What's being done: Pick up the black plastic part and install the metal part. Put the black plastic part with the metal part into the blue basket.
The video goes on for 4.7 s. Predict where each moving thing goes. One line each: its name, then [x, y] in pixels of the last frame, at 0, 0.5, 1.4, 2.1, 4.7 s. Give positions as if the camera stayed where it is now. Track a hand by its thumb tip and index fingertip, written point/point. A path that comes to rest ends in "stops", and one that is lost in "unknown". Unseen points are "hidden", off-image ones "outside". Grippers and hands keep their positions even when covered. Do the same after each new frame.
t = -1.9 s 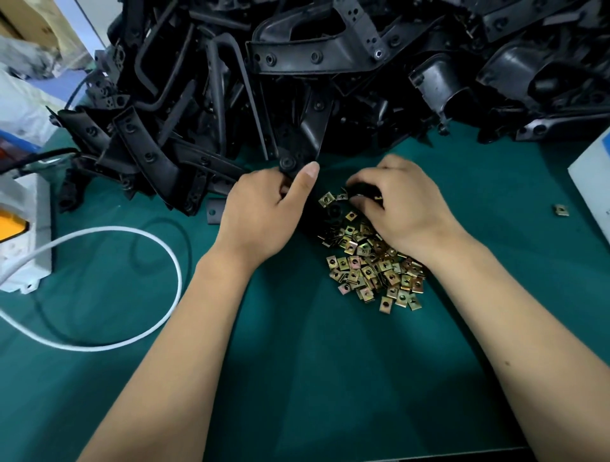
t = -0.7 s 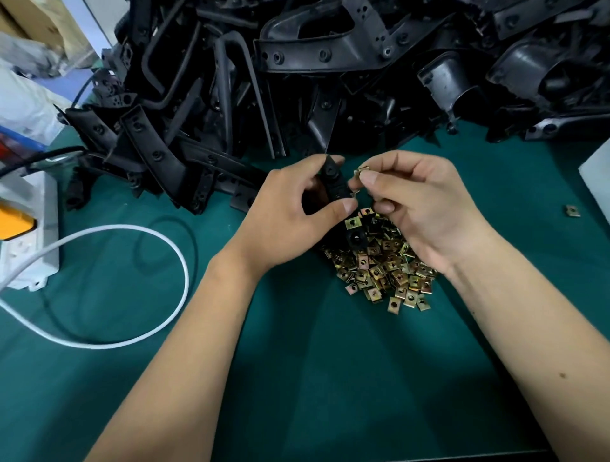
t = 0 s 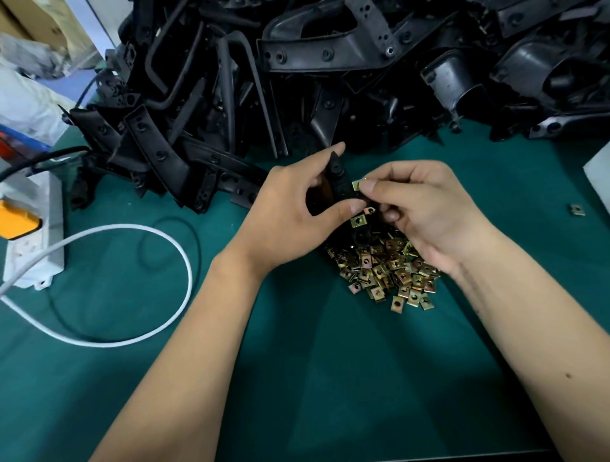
black plastic bracket: [334, 198] [336, 199] [333, 208] [318, 219] hidden
brass clip nut: [358, 185] [358, 189] [340, 184] [324, 177] hidden
left hand: [355, 201]/[337, 146] [367, 211]/[342, 142] [363, 196]/[334, 149] [333, 186]/[331, 170] [538, 175]/[548, 177]
right hand: [360, 189]/[360, 192] [360, 191]/[361, 196] [370, 164]/[347, 188] [348, 194]/[352, 186] [531, 223]/[547, 200]

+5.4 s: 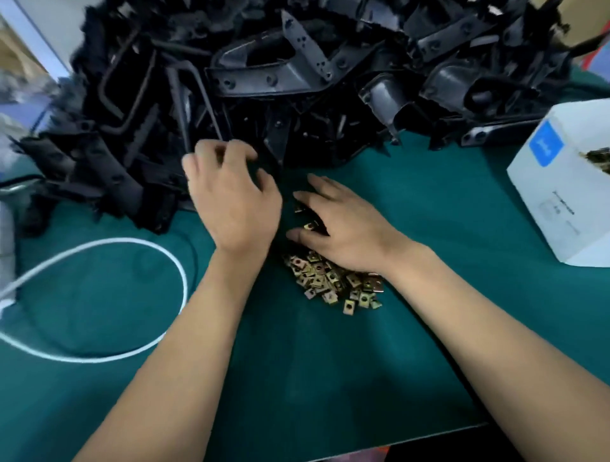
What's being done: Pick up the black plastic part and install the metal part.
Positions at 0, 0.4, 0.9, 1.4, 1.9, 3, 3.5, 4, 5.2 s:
black plastic bracket: [114, 181] [114, 181] [155, 177] [158, 146] [205, 156] [240, 178] [249, 179] [251, 176] [235, 209]
brass clip nut: hidden hidden hidden [304, 205] [299, 205] [326, 183] [325, 177] [332, 181] [325, 176]
left hand: [256, 173]/[250, 161] [224, 194]/[214, 186] [166, 192]/[174, 156] [154, 134]/[142, 104] [211, 156]/[214, 130] [285, 160]/[306, 159] [298, 174]/[302, 168] [280, 170]/[248, 164] [310, 173]/[313, 180]
right hand: [291, 232]/[299, 193] [283, 237]/[294, 227] [282, 223]/[303, 221] [299, 190]/[295, 195] [290, 213]/[294, 203] [320, 192]/[319, 170] [328, 183]/[326, 167] [331, 187]/[336, 182] [325, 187]/[328, 180]

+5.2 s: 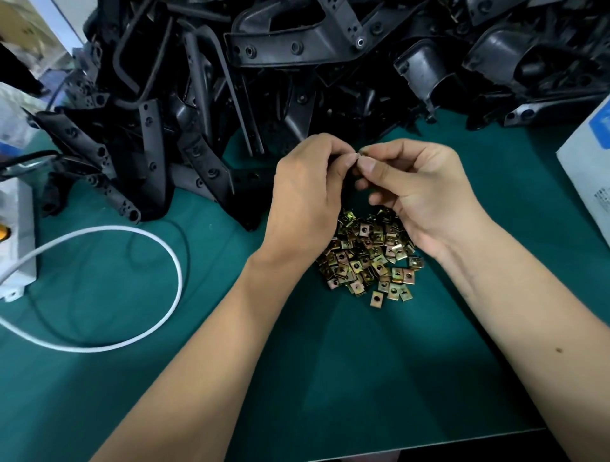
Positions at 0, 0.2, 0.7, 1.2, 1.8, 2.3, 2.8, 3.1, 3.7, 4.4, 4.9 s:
black plastic bracket: [265, 186] [265, 186] [265, 186] [265, 186] [265, 186] [265, 186] [265, 186] [265, 186] [265, 186] [312, 177] [325, 176]
brass clip nut: [359, 155] [360, 154] [365, 154] [360, 154] [359, 155] [362, 166] [357, 180] [359, 182] [359, 181] [374, 164] [359, 171]
left hand: [343, 152]/[345, 160] [344, 152]/[351, 160] [346, 158]/[354, 158] [342, 155]/[342, 162] [349, 162]/[353, 169] [353, 178]/[357, 155] [359, 185]/[353, 171] [361, 189]/[355, 175] [354, 192]/[362, 176] [330, 192]/[305, 161] [308, 198]/[323, 128]
right hand: [359, 168]/[362, 160] [359, 163]/[364, 158] [360, 162]/[370, 155] [362, 163]/[363, 158] [364, 158]/[370, 150] [370, 170]/[365, 156] [366, 183]/[367, 155] [367, 185]/[364, 158] [372, 181]/[359, 157] [386, 161]/[364, 156] [367, 170]/[355, 174]

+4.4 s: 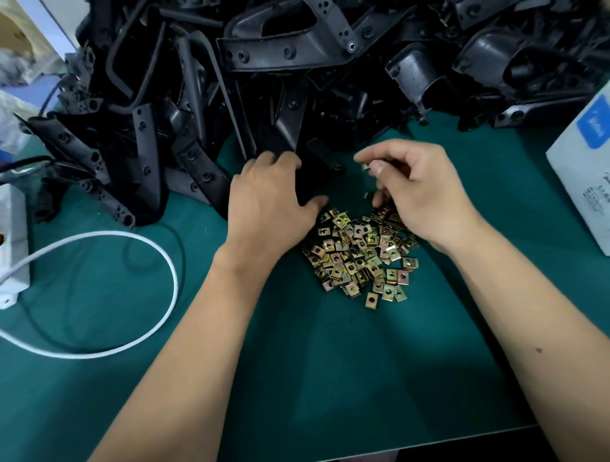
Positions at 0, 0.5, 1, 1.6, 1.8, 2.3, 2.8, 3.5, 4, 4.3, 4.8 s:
black plastic bracket: [305, 181] [318, 179] [310, 163] [318, 165] [326, 169] [316, 171] [318, 183] [328, 183] [333, 185] [333, 188] [337, 189]
brass clip nut: [367, 167] [352, 173] [350, 170] [347, 173] [344, 176] [334, 177] [338, 192] [347, 192] [353, 197] [353, 200] [356, 203]
left hand: [324, 195]/[299, 164] [302, 201]/[316, 131] [318, 177]/[305, 109] [354, 184]/[314, 113] [362, 189]/[319, 112] [348, 185]/[307, 131] [351, 203]/[318, 146] [356, 207]/[334, 138] [359, 215]/[341, 139] [359, 216]/[340, 140] [366, 221]/[344, 141]
right hand: [378, 163]/[357, 159] [360, 173]/[348, 177] [358, 165]/[349, 177] [349, 166]/[345, 183] [344, 167]/[345, 189] [405, 135]/[386, 155] [358, 191]/[369, 194] [366, 168]/[356, 163] [368, 166]/[363, 163] [366, 168]/[362, 167] [367, 169]/[362, 170]

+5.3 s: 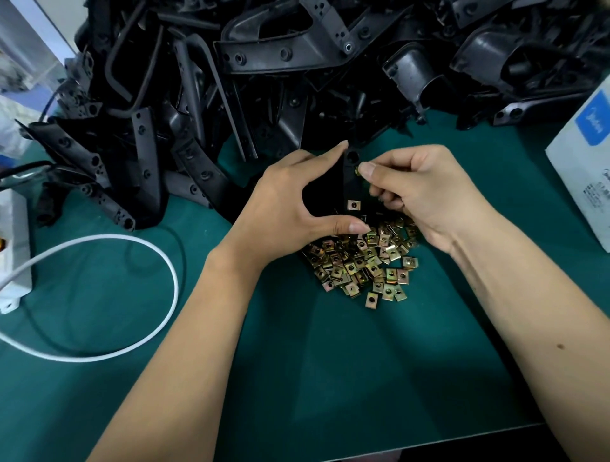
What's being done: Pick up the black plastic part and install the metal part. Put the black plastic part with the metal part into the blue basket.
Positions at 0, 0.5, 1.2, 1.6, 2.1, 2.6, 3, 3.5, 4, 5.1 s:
black plastic bracket: [334, 191] [343, 190] [329, 169] [363, 149] outside outside hidden hidden hidden hidden
black plastic bracket: [207, 178] [207, 178] [207, 178] [207, 178] [207, 178] [207, 178] [207, 178] [207, 178] [208, 177] [251, 151]
brass clip nut: [358, 171] [358, 168] [342, 151] [380, 126] hidden hidden hidden hidden hidden hidden
left hand: [366, 223]/[342, 142] [376, 224]/[350, 138] [350, 197]/[316, 118] [358, 181]/[345, 89] outside outside outside [553, 194]/[587, 181] [213, 203]/[242, 184] [248, 147]/[255, 144]
right hand: [359, 168]/[359, 175] [358, 167]/[366, 181] [335, 185]/[348, 185] [366, 164]/[384, 172] outside outside outside [545, 205]/[528, 210] [306, 228]/[313, 213] [321, 174]/[323, 186]

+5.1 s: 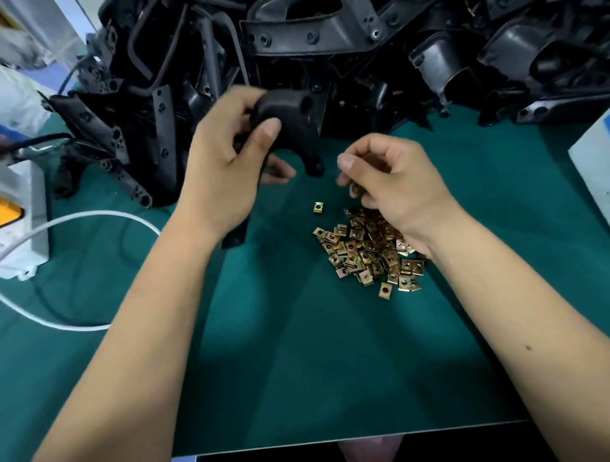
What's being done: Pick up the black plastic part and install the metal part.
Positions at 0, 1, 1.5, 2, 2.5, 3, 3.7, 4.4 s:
black plastic bracket: [272, 133] [266, 195] [268, 197] [274, 208] [281, 213] [288, 214] [256, 195] [285, 206]
brass clip nut: [318, 207] [318, 207] [323, 202] [328, 169] [330, 175] [326, 175] [286, 146] [316, 158]
left hand: [271, 127]/[278, 125] [283, 161]/[293, 156] [284, 166]/[295, 160] [303, 187]/[312, 174] [313, 192]/[321, 178] [318, 192]/[326, 171] [278, 166]/[285, 156] [320, 207]/[326, 167]
right hand: [341, 161]/[342, 172] [339, 183]/[331, 184] [318, 194]/[321, 193] [330, 172]/[331, 166] [332, 176]/[343, 164] [330, 179]/[344, 166] [329, 221]/[340, 214] [339, 179]/[326, 176]

